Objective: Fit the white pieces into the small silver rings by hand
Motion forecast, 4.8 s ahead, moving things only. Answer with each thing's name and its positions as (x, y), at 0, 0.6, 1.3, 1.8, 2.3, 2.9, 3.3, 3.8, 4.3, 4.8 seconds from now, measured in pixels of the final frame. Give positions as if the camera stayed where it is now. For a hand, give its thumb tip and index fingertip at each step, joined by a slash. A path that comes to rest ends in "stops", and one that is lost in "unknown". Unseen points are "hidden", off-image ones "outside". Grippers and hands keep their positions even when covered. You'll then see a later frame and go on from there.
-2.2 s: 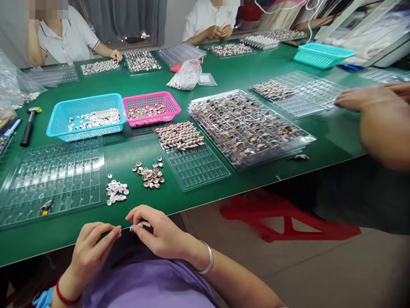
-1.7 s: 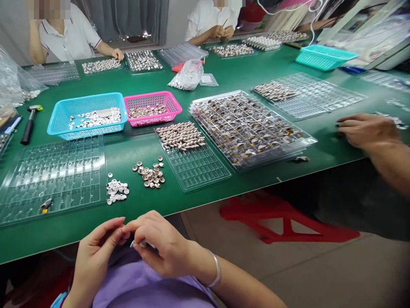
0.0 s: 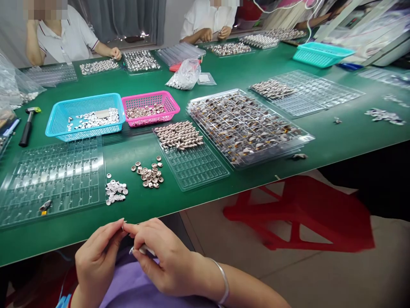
small earbud assembly with white stem: (140, 251) (141, 229) (139, 230) (139, 233) (139, 238) (134, 245) (133, 236) (135, 230) (164, 209) (170, 206)
small white round piece: hidden (128, 234) (128, 235) (129, 237) (128, 242) (124, 247) (124, 234) (129, 226) (155, 207) (161, 206)
left hand: (121, 234)/(124, 224) (129, 240)/(127, 230) (129, 242)/(128, 233) (123, 245)/(121, 235) (122, 252)/(118, 241) (121, 253)/(112, 248) (122, 239)/(118, 229) (128, 232)/(126, 223) (141, 194)/(142, 194) (142, 188)/(144, 187)
right hand: (139, 254)/(138, 259) (136, 232)/(138, 234) (132, 234)/(136, 235) (132, 236)/(137, 237) (131, 244)/(135, 242) (132, 256)/(129, 244) (134, 243)/(131, 235) (139, 237)/(137, 226) (157, 209)/(160, 212) (161, 206)/(165, 208)

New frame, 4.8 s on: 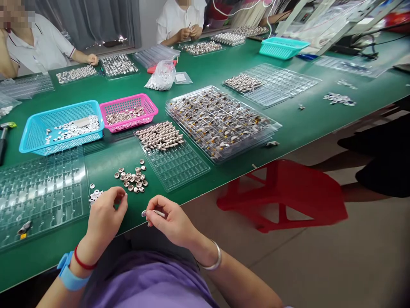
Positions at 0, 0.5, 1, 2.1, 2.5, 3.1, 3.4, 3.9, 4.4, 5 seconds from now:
small earbud assembly with white stem: (153, 213) (141, 229) (138, 235) (137, 239) (135, 234) (132, 241) (133, 241) (131, 252) (135, 256) (134, 258)
small white round piece: (144, 214) (132, 232) hidden hidden hidden hidden hidden hidden hidden hidden
small silver ring cap: (126, 196) (128, 233) (128, 238) (126, 242) (126, 243) (123, 248) (123, 249) (127, 258) hidden hidden
left hand: (126, 197)/(129, 196) (129, 239)/(129, 227) (129, 243)/(129, 237) (122, 250)/(128, 252) (132, 246)/(128, 238) (129, 251)/(125, 241) (127, 253)/(123, 241) (129, 262)/(127, 248) (136, 253)/(134, 248) (133, 260)/(128, 253)
right hand: (143, 214)/(149, 215) (135, 233)/(139, 234) (132, 238)/(136, 242) (125, 252)/(129, 245) (126, 245)/(127, 243) (128, 248)/(128, 245) (128, 250)/(127, 247) (130, 255)/(125, 253) (136, 262)/(127, 257) (137, 260)/(134, 246)

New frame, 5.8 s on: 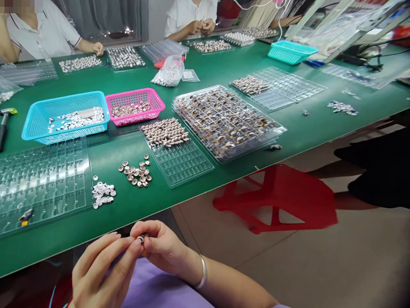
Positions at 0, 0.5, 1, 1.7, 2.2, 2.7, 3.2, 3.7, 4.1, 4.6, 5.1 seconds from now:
small earbud assembly with white stem: (141, 241) (141, 245) (140, 247) (136, 242) (139, 241) (134, 241) (133, 237) (136, 240) (138, 239) stops
small silver ring cap: hidden hidden hidden hidden hidden (127, 240) (129, 230) (138, 235) (141, 238) stops
left hand: (126, 248)/(136, 247) (127, 248)/(137, 248) (123, 248)/(137, 246) (123, 246)/(132, 245) (127, 249)/(133, 243) (122, 243)/(129, 237) (126, 238)/(127, 241) (130, 246)/(126, 251) (131, 245)/(126, 250) (133, 245)/(131, 248) (132, 242)/(128, 248)
right hand: (145, 244)/(135, 236) (144, 244)/(138, 238) (142, 247)/(136, 240) (139, 243)/(133, 238) (133, 245)/(135, 238) (139, 246)/(133, 238) (136, 257)/(136, 235) (130, 260)/(135, 240) (125, 261)/(136, 241) (125, 256)/(134, 241) (124, 255)/(134, 244)

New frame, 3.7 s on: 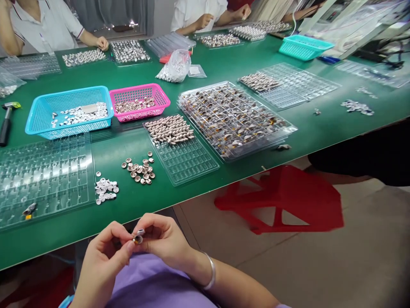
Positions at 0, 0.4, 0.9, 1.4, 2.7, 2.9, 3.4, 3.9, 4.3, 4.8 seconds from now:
small earbud assembly with white stem: (138, 237) (141, 236) (141, 238) (143, 237) (135, 244) (131, 243) stops
small silver ring cap: (141, 232) (144, 235) (143, 238) (142, 236) (135, 243) (130, 242) (132, 241) (132, 242) (127, 238) (127, 241)
left hand: (133, 242)/(128, 247) (133, 241)/(128, 246) (136, 241)/(134, 244) (135, 239)/(130, 244) (130, 247)/(122, 249) (125, 248)/(121, 242) (123, 246)/(125, 243) (124, 248)/(129, 244) (126, 247)/(126, 237) (132, 248)/(128, 236)
right hand: (133, 256)/(138, 236) (128, 257)/(139, 238) (128, 252)/(137, 237) (127, 251)/(136, 240) (132, 255)/(125, 248) (130, 258)/(130, 251) (128, 255)/(134, 240) (128, 259)/(133, 242) (136, 258)/(135, 238) (131, 264)/(135, 242)

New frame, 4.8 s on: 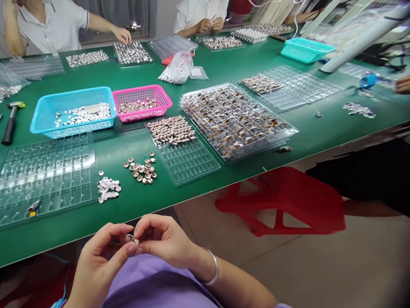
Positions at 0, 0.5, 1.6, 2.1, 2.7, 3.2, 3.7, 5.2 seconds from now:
small earbud assembly with white stem: (133, 240) (134, 242) (133, 243) (134, 246) (134, 251) stops
small silver ring cap: (129, 238) (131, 247) (132, 243) (133, 246) (132, 251) stops
left hand: (135, 244)/(131, 234) (130, 246)/(130, 243) (130, 251)/(128, 244) (131, 252)/(132, 244) (128, 258)/(133, 249) (128, 260)/(130, 251) (128, 261)/(133, 250) (126, 261)/(134, 258)
right hand: (134, 261)/(137, 239) (132, 262)/(138, 237) (135, 247)/(134, 247) (141, 247)/(132, 250) (140, 252)/(131, 250) (146, 252)/(133, 250) (147, 251)/(134, 250) (135, 252)/(135, 257)

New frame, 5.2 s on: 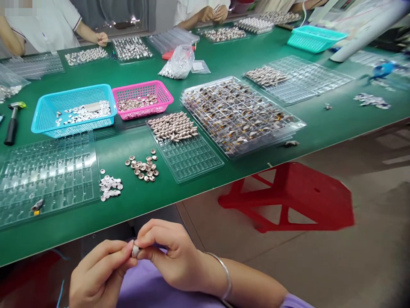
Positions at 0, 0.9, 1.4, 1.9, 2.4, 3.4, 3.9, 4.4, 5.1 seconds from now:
small earbud assembly with white stem: (136, 251) (135, 258) (139, 262) (174, 154) (165, 138) hidden hidden hidden hidden
small silver ring cap: (135, 251) (134, 258) (138, 262) (173, 154) hidden hidden hidden hidden hidden
small earbud assembly with yellow tab: (38, 206) (38, 206) (38, 206) (38, 206) (38, 206) (32, 216) (61, 224) (114, 240) (127, 230)
small white round piece: hidden hidden hidden hidden hidden (108, 194) (108, 231) (124, 235) (119, 228)
left hand: (128, 259)/(137, 256) (133, 257)/(133, 266) (129, 260)/(140, 272) (117, 227)/(117, 214) (105, 229)/(106, 219) (27, 214)/(32, 216) (91, 235)/(103, 234) (116, 241)/(117, 243) (113, 239)/(116, 237)
right hand: (137, 249)/(137, 255) (138, 258)/(137, 263) (151, 258)/(141, 273) (176, 157)/(170, 158) (171, 140)/(164, 148) (113, 193)/(108, 197) (102, 250)/(101, 235) (119, 247)/(118, 236) (124, 231)/(127, 235)

